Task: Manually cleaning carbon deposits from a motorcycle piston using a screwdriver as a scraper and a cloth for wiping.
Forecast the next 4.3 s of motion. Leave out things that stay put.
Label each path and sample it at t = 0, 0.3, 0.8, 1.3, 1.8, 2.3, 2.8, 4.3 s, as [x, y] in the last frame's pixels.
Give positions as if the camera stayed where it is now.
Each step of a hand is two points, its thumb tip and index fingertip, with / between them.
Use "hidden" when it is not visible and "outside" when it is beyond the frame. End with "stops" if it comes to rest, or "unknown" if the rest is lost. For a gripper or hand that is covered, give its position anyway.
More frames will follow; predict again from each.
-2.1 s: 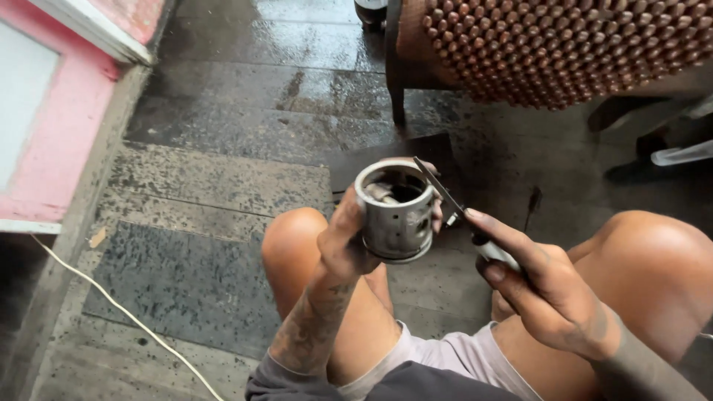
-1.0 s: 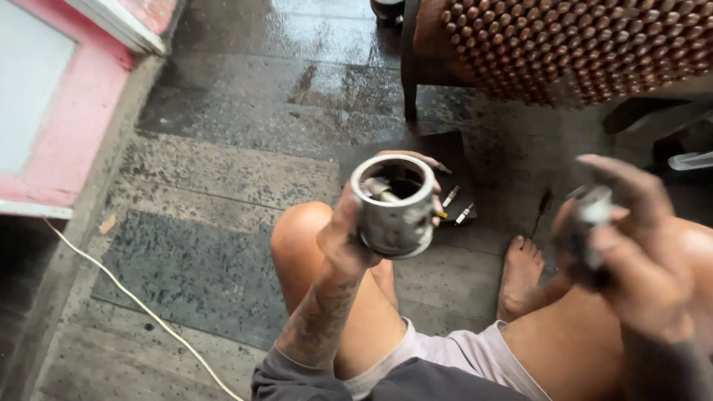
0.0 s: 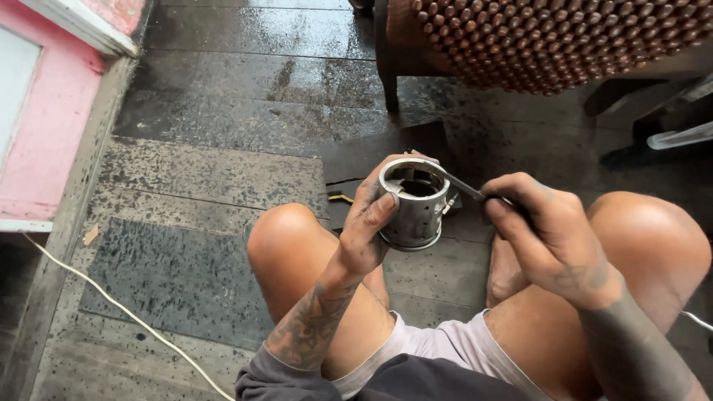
metal motorcycle piston: [413, 204] [427, 195] [426, 196] [427, 203] [428, 212] [436, 223] stops
flat-bladed scraper tool: [477, 195] [474, 203] [485, 189] [474, 212] [475, 216] [497, 214] [504, 202] [491, 233]
left hand: [394, 198]/[426, 162] [437, 224]/[429, 155] [443, 234]/[423, 158] [440, 248]/[426, 164] [433, 258]/[431, 172] [446, 270]/[443, 181] [439, 267]/[442, 180] [449, 267]/[434, 180]
right hand: [496, 214]/[483, 200] [492, 219]/[478, 200] [502, 203]/[492, 190] [515, 223]/[486, 208] [490, 221]/[477, 213] [535, 244]/[506, 207] [520, 211]/[512, 192] [512, 244]/[499, 226]

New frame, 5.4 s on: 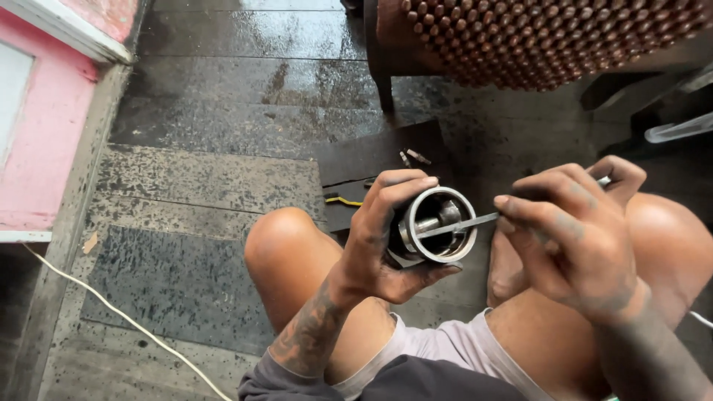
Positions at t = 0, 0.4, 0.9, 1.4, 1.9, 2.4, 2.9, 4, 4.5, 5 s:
metal motorcycle piston: [436, 226] [433, 221] [426, 210] [423, 207] [422, 206] [418, 204] [409, 198] [402, 198] [408, 193] [401, 195]
flat-bladed scraper tool: [488, 218] [480, 224] [485, 213] [480, 224] [480, 219] [498, 216] [481, 213] [486, 215] [484, 217] [471, 203]
left hand: [455, 269]/[431, 183] [457, 262]/[422, 178] [455, 245]/[409, 172] [454, 240]/[403, 168] [453, 243]/[401, 169] [451, 241]/[397, 167] [444, 231]/[385, 163] [438, 229]/[376, 166] [444, 225]/[384, 160] [433, 226]/[379, 161]
right hand: [508, 224]/[498, 205] [509, 231]/[498, 214] [508, 217]/[499, 209] [502, 231]/[495, 223] [497, 226]/[493, 214] [508, 227]/[513, 208] [492, 222]/[496, 209] [510, 224]/[507, 213] [506, 230]/[505, 219] [492, 217]/[490, 205]

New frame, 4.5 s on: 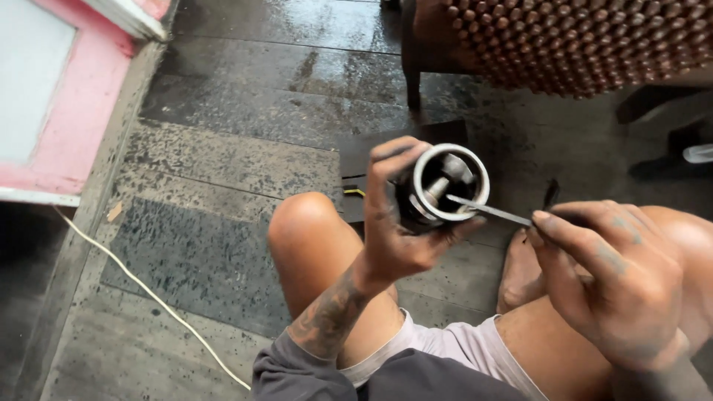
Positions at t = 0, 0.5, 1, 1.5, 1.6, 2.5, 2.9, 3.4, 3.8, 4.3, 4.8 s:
metal motorcycle piston: [444, 187] [436, 189] [444, 191] [444, 189] [436, 188] [444, 198] [437, 208] [442, 209] [439, 201] [452, 209] [433, 203]
flat-bladed scraper tool: [518, 219] [506, 204] [506, 199] [502, 198] [493, 217] [496, 212] [676, 172] [485, 248] [479, 240] [496, 204] [565, 167]
left hand: [478, 223]/[424, 152] [466, 223]/[418, 152] [474, 229]/[423, 156] [474, 225]/[424, 156] [469, 224]/[416, 154] [477, 238]/[421, 163] [467, 245]/[412, 172] [473, 245]/[416, 171] [471, 241]/[415, 165] [485, 251]/[433, 170] [464, 239]/[410, 170]
right hand: [540, 235]/[541, 224] [527, 221]/[527, 207] [523, 215]/[527, 200] [523, 211]/[524, 199] [520, 233]/[512, 219] [515, 223]/[518, 213] [695, 166]/[662, 160] [529, 276]/[505, 245] [521, 261]/[497, 233] [539, 232]/[514, 197] [566, 207]/[564, 152]

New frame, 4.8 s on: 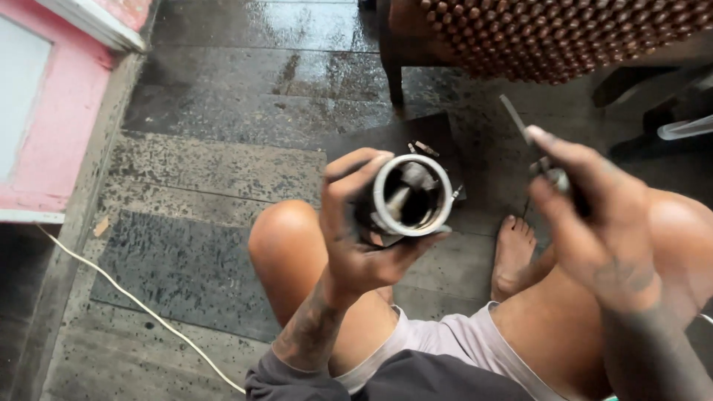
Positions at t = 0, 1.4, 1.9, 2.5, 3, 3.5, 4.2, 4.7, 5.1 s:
metal motorcycle piston: [409, 197] [441, 196] [444, 194] [484, 204] [513, 200] [530, 205] [409, 129] [458, 143] [438, 179]
flat-bladed scraper tool: [539, 153] [457, 229] [471, 232] [487, 196] [531, 182] [534, 161] [573, 177] [565, 184] [540, 210]
left hand: [442, 231]/[383, 165] [461, 239]/[430, 163] [463, 240]/[430, 156] [503, 252]/[476, 169] [524, 247]/[507, 161] [531, 250]/[528, 166] [370, 112]/[407, 101] [435, 118]/[454, 127] [414, 156]/[441, 139]
right hand: [542, 193]/[536, 138] [529, 265]/[474, 227] [549, 278]/[491, 230] [549, 248]/[505, 197] [581, 247]/[546, 184] [599, 255]/[560, 189] [563, 195]/[560, 147] [569, 206]/[558, 176] [551, 228]/[533, 218]

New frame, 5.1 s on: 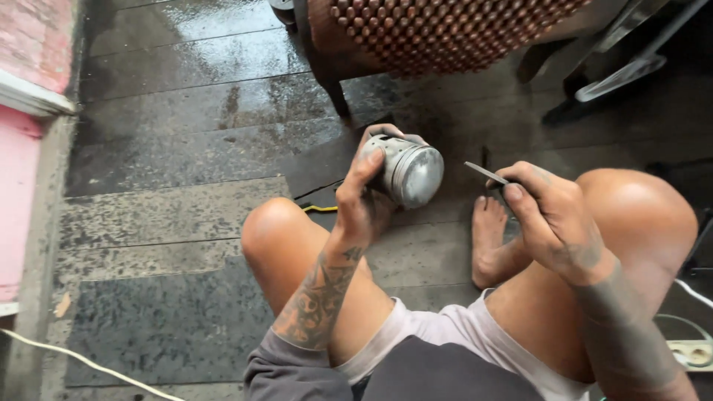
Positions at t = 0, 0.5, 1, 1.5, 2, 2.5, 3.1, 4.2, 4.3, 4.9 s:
metal motorcycle piston: [403, 170] [392, 181] [392, 183] [398, 182] [402, 185] [401, 188] [407, 191] [398, 189] [395, 191] [400, 241]
flat-bladed scraper tool: [498, 179] [446, 169] [444, 163] [454, 168] [459, 167] [454, 169] [450, 185] [463, 153] [438, 183] [399, 238]
left hand: [377, 154]/[398, 133] [369, 165]/[387, 146] [374, 167]/[390, 147] [381, 165]/[399, 150] [386, 167]/[405, 152] [385, 172]/[405, 154] [390, 173]/[411, 157] [372, 160]/[399, 156] [372, 163]/[399, 166] [385, 238]/[375, 242]
right hand: [511, 193]/[494, 188] [456, 173]/[451, 172] [457, 170]/[455, 165] [464, 175]/[464, 165] [470, 171]/[469, 163] [464, 175]/[462, 166] [460, 190]/[456, 179] [469, 180]/[446, 143] [420, 226]/[412, 154] [394, 254]/[404, 229]

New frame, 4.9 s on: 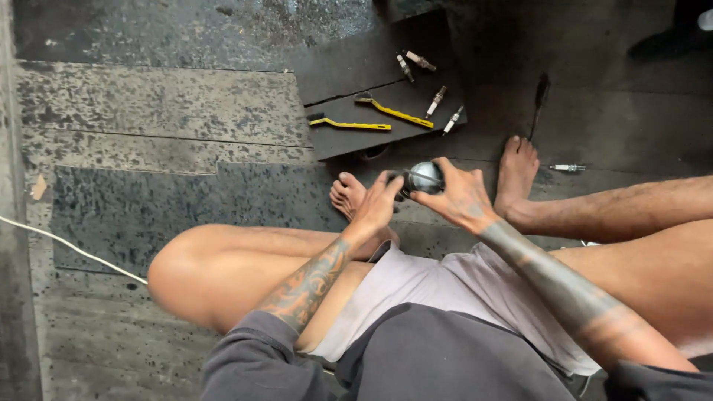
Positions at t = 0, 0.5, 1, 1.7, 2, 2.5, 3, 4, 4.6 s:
metal motorcycle piston: [423, 178] [395, 156] [375, 130] [371, 122] [375, 117] [377, 129] stops
flat-bladed scraper tool: [424, 177] [396, 153] [377, 129] [411, 146] [406, 150] [401, 148] [392, 144] [392, 137] [418, 147]
yellow-handled wire brush: [351, 125] [347, 128] [348, 102] stops
left hand: [407, 174]/[391, 173] [354, 152]/[355, 127] [358, 156]/[348, 115] [395, 128]/[354, 112] [393, 137]/[356, 104] [391, 143]/[368, 110] [393, 146]/[370, 113] [399, 145]/[373, 114] [399, 150]/[375, 114]
right hand: [417, 195]/[431, 166] [388, 171]/[404, 144] [362, 147]/[385, 119] [409, 166]/[410, 133] [408, 164]/[402, 136] [408, 166]/[401, 140] [405, 164]/[394, 136] [400, 158]/[390, 132] [424, 168]/[417, 140]

